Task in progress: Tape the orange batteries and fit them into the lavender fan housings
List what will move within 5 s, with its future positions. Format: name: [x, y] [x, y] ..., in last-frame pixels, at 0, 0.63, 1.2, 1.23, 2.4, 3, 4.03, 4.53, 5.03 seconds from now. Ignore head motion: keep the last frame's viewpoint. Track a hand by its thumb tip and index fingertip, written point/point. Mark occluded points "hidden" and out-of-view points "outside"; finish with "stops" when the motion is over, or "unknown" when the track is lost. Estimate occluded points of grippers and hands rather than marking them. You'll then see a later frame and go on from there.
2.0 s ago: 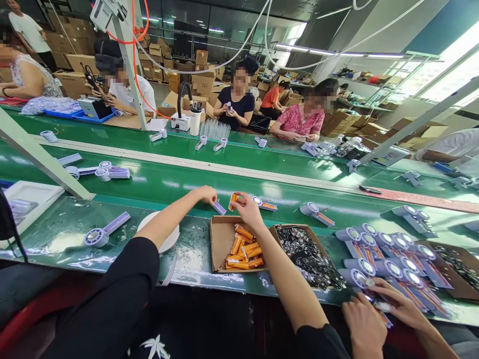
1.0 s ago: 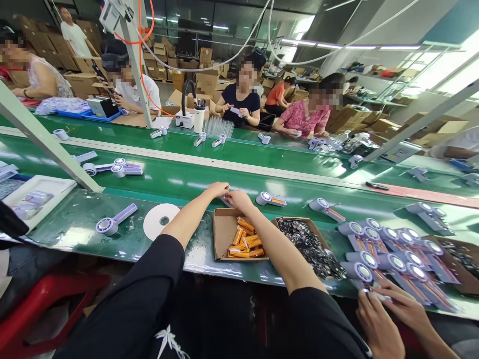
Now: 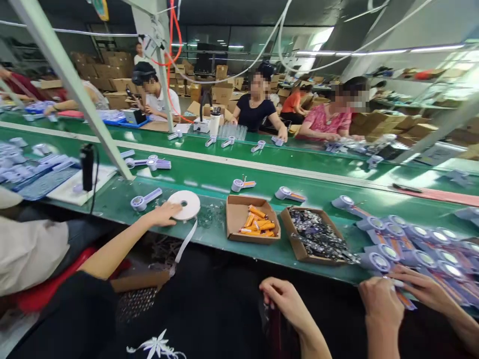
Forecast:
white tape roll: [183, 204] [192, 205] [193, 190] [194, 191] [220, 208] [221, 218] [191, 219] stops
lavender fan housing: [159, 165] [159, 165] [159, 165] [159, 165] [159, 165] [159, 165] [159, 165] [185, 169] [212, 185]
orange battery: hidden hidden [258, 214] [259, 213] [248, 219] [262, 224] [219, 256] [240, 233] [256, 214]
left hand: [174, 226]/[182, 210] [185, 227]/[188, 209] [197, 213]/[196, 192] [197, 214]/[197, 193] [210, 221]/[222, 212] [217, 232]/[222, 219] [225, 235]/[228, 238] [187, 173]/[186, 169] [208, 188]/[210, 188]
right hand: [260, 281]/[261, 294] [196, 253]/[199, 262] [257, 210]/[256, 206] [257, 208]/[257, 202] [252, 215]/[255, 212] [265, 208]/[264, 207] [220, 248]/[218, 247] unknown

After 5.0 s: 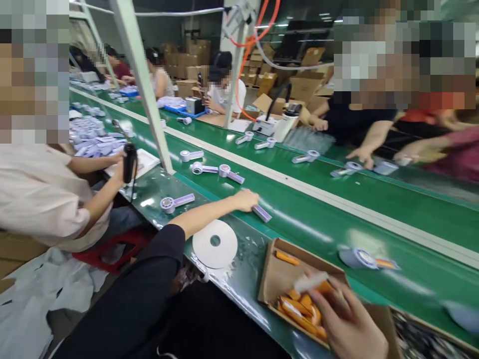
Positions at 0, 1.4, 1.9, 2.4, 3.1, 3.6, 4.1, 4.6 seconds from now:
white tape roll: [215, 243] [215, 243] [215, 243] [209, 244] [230, 221] [239, 239] [241, 254] [211, 230]
lavender fan housing: [257, 209] [268, 219] [275, 222] [288, 219] stops
lavender fan housing: [231, 174] [231, 174] [231, 174] [231, 174] [231, 174] [231, 174] [231, 174] [270, 188]
orange battery: [317, 285] [271, 221] [282, 225] [297, 229] stops
orange battery: [287, 258] [287, 258] [287, 258] [287, 258] [285, 258] [294, 269] [293, 273] [359, 305]
left hand: [249, 209]/[253, 209] [272, 208]/[270, 209] [274, 216]/[273, 208] [197, 273]/[211, 248] [216, 242]/[228, 224] [220, 252]/[239, 244] [231, 276]/[242, 258] [263, 198]/[264, 190]
right hand: [305, 272]/[312, 256] [273, 220]/[271, 221] unknown

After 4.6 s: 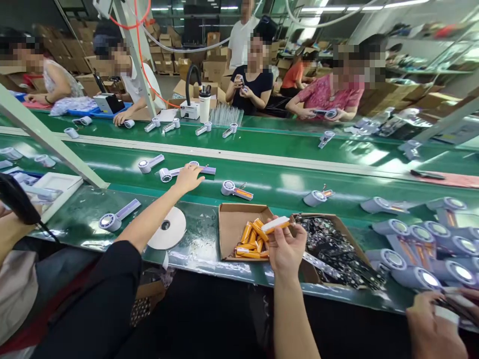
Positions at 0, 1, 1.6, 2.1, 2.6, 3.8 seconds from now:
lavender fan housing: [201, 169] [214, 189] [219, 187] [220, 187] [223, 193] [232, 191]
orange battery: [275, 225] [232, 186] [216, 187] hidden hidden hidden
left hand: [202, 179]/[201, 173] [205, 192]/[207, 190] [212, 179]/[213, 181] [215, 179]/[216, 181] [221, 177]/[221, 181] [229, 176]/[230, 179]
right hand: [274, 229]/[288, 228] [229, 189]/[232, 179] [219, 191]/[214, 188] [217, 191]/[214, 190] [220, 191]/[219, 192] [226, 186]/[230, 187]

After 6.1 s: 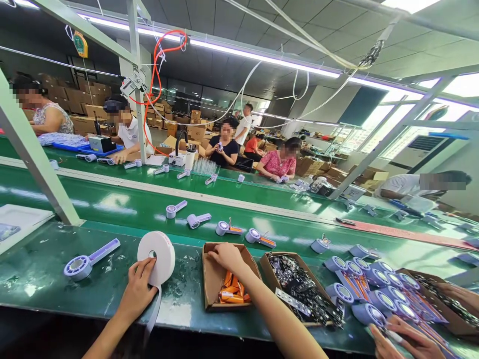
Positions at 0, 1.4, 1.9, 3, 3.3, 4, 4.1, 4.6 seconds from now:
white tape roll: [156, 257] [157, 257] [180, 267] [181, 287] [139, 274] stops
lavender fan housing: [198, 219] [198, 219] [198, 219] [198, 219] [198, 219] [218, 225] [218, 228] [222, 229]
orange battery: hidden [248, 249] [241, 263] [288, 255] [293, 266] [269, 254] [266, 253] [245, 218]
left hand: [148, 281]/[155, 260] [149, 283]/[158, 260] [161, 294]/[182, 270] [181, 308]/[183, 279] [170, 275]/[174, 256] [211, 229]/[216, 226] [209, 233]/[213, 231] [219, 225]/[219, 226]
right hand: [209, 253]/[215, 254] [224, 252]/[224, 246] [227, 272]/[225, 265] [256, 256]/[255, 252] [267, 265]/[273, 260] [248, 268]/[256, 263] [243, 268]/[250, 262] [232, 225]/[232, 220]

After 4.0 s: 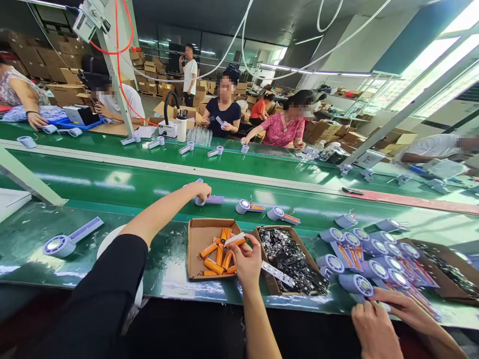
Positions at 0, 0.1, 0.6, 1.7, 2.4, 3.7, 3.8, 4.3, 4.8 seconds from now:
white tape roll: [116, 254] [116, 254] [116, 254] [116, 254] [116, 254] [127, 235] [128, 234] [152, 243] [162, 261]
lavender fan housing: [207, 199] [207, 203] [206, 204] [211, 202] [224, 210] stops
lavender fan housing: [195, 183] [195, 183] [195, 183] [195, 183] [79, 204] [58, 230] stops
orange battery: [235, 240] [231, 239] [216, 196] hidden [230, 215] stops
orange battery: hidden hidden hidden hidden hidden [204, 252] [203, 252] [184, 250] [197, 252]
left hand: [202, 204]/[206, 200] [199, 207]/[204, 206] [209, 199]/[210, 200] [221, 202]/[220, 203] [94, 216]/[95, 205] unknown
right hand: [231, 243]/[241, 236] [226, 243]/[236, 236] [220, 199]/[221, 194] [219, 213]/[217, 210] unknown

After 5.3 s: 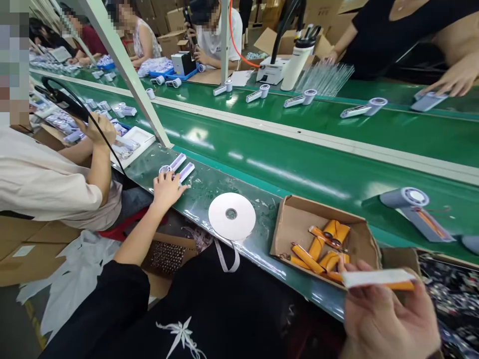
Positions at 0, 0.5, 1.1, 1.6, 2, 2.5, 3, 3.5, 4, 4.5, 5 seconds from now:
white tape roll: [231, 215] [231, 215] [231, 215] [231, 215] [231, 215] [229, 206] [237, 210] [246, 214] [256, 217] [254, 250] [235, 215]
lavender fan housing: [179, 177] [262, 173] [267, 173] [269, 173] [273, 163] [294, 169] stops
orange battery: [382, 281] [363, 278] [277, 171] [279, 161] [281, 152] [300, 160] stops
orange battery: hidden hidden hidden hidden hidden [307, 255] [306, 251] [321, 247] [313, 248] outside [265, 244]
left hand: [187, 186]/[182, 176] [253, 176]/[257, 177] [272, 167]/[269, 172] [275, 166]/[273, 172] [267, 180]/[268, 174] [215, 220]/[228, 208] unknown
right hand: [369, 278]/[398, 270] [341, 276]/[381, 269] [275, 179]/[273, 171] [271, 183]/[271, 181] [309, 205]/[299, 198] [231, 257]/[232, 253] [289, 245]/[291, 238] [317, 249]/[323, 238] [292, 251]/[297, 232] [415, 258]/[435, 246] [259, 254]/[257, 236]

